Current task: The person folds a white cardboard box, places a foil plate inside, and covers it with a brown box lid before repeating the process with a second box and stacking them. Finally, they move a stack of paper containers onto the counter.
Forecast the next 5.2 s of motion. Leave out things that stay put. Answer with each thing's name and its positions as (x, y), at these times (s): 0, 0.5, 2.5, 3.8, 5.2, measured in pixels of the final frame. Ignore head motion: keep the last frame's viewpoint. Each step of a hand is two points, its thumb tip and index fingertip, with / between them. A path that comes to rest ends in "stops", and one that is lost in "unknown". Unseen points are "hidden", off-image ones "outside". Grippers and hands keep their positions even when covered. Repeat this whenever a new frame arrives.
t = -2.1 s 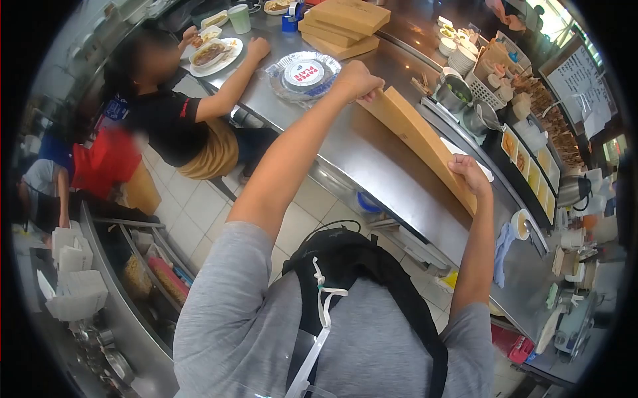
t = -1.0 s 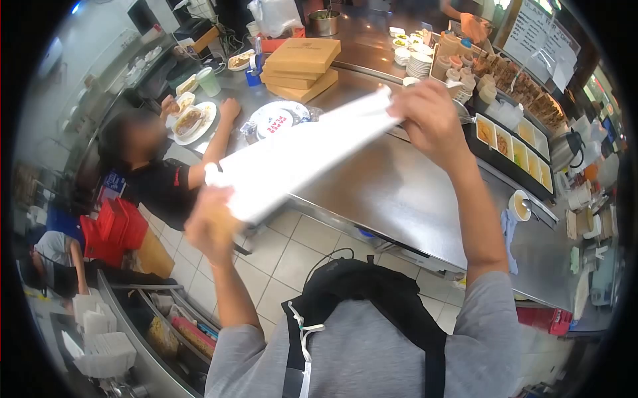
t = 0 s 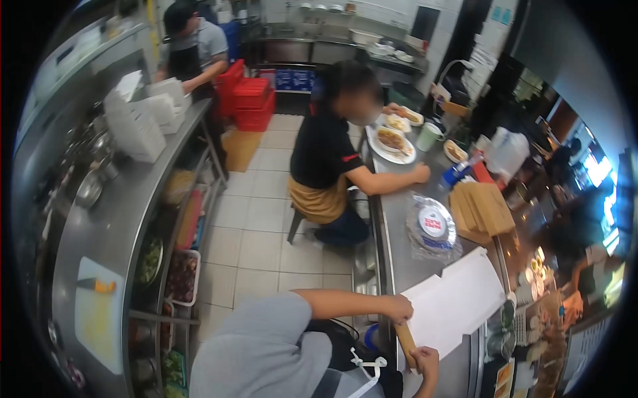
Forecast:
brown cardboard box with white interior: (449, 303) (452, 304) (452, 318) (450, 325) (412, 305)
left hand: (398, 326)/(399, 319) (396, 332)/(399, 326) (388, 379)/(392, 375) (405, 381)/(413, 384) (364, 254)/(378, 251)
right hand: (411, 353)/(414, 354) (406, 358)/(412, 356) (411, 379)/(419, 377) (406, 386)/(413, 385) (370, 343)/(371, 340)

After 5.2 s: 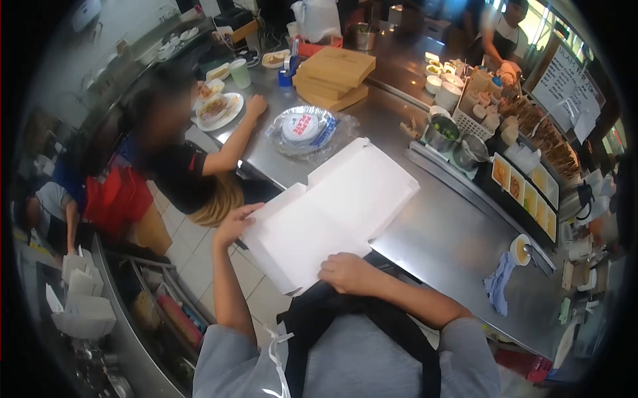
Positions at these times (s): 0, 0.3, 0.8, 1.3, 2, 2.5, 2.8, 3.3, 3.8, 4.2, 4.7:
brown cardboard box with white interior: (334, 214) (383, 227) (394, 221) (395, 223) (394, 225) (394, 223) (391, 181) (387, 178) (384, 169) stops
left hand: (257, 219)/(265, 204) (270, 190)/(271, 178) (305, 199)/(308, 192) (312, 198)/(315, 196) (312, 198)/(318, 189) (311, 191)/(316, 187) (356, 175)/(356, 150) (354, 252)/(352, 243) (359, 224)/(353, 219) (335, 228)/(336, 220) (343, 219)/(343, 216)
right hand: (331, 279)/(328, 278) (314, 233)/(313, 230) (330, 212)/(322, 206) (323, 217)/(320, 205) (322, 216)/(324, 210) (342, 208)/(350, 199) (439, 230)/(454, 218) (392, 263)/(391, 244) (395, 231)/(405, 224) (355, 227)/(352, 221) (355, 230)/(355, 222)

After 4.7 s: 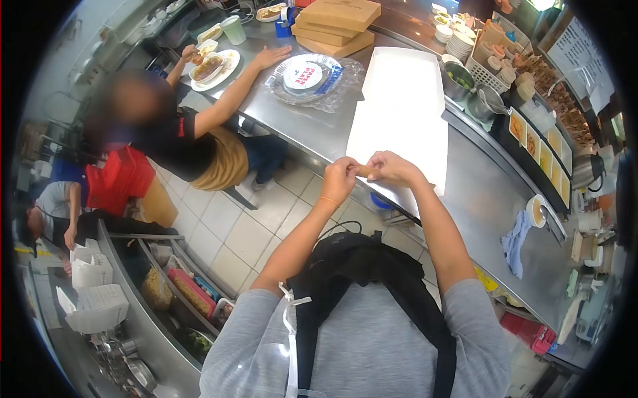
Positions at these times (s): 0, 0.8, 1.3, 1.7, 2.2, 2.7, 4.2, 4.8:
brown cardboard box with white interior: (402, 114) (405, 111) (402, 111) (397, 110) (392, 109) (389, 111) (397, 140) (401, 146)
plastic-wrapped pack of foil plates: (305, 79) (305, 79) (305, 79) (305, 79) (305, 79) (305, 79) (305, 79) (315, 99)
left hand: (357, 168)/(356, 165) (396, 186)/(399, 168) (411, 180)/(419, 178) (405, 182)/(419, 165) (399, 183)/(411, 167) (402, 185)/(411, 167) (331, 98)/(332, 94) (312, 88)/(311, 86)
right hand: (371, 180)/(369, 171) (423, 190)/(430, 173) (421, 188)/(423, 188) (420, 188)/(420, 188) (421, 185)/(420, 187) (416, 186)/(418, 188) (425, 226)/(429, 225) (433, 226)/(428, 213)

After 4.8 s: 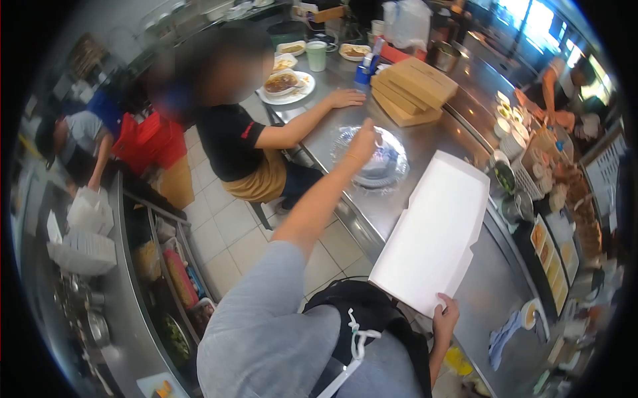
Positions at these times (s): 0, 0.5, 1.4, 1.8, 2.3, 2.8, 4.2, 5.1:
brown cardboard box with white interior: (437, 231) (440, 233) (443, 237) (448, 226) (433, 265) (438, 263) (443, 250) (445, 237)
silver foil plate: hidden hidden (461, 160) (424, 263) (415, 280) (419, 279) hidden hidden
left hand: (379, 151)/(378, 148) (376, 179)/(374, 173) (430, 196)/(442, 190) (421, 210)/(414, 198) (400, 222)/(405, 219) (425, 224)/(423, 226) (408, 253)/(403, 254) (406, 242)/(405, 224)
right hand: (439, 308)/(439, 296) (437, 308)/(439, 296) (445, 304)/(460, 286) (481, 252)/(483, 249) (468, 272)/(469, 271) (474, 268)/(469, 268) (460, 291)/(450, 293) (442, 278)/(456, 275)

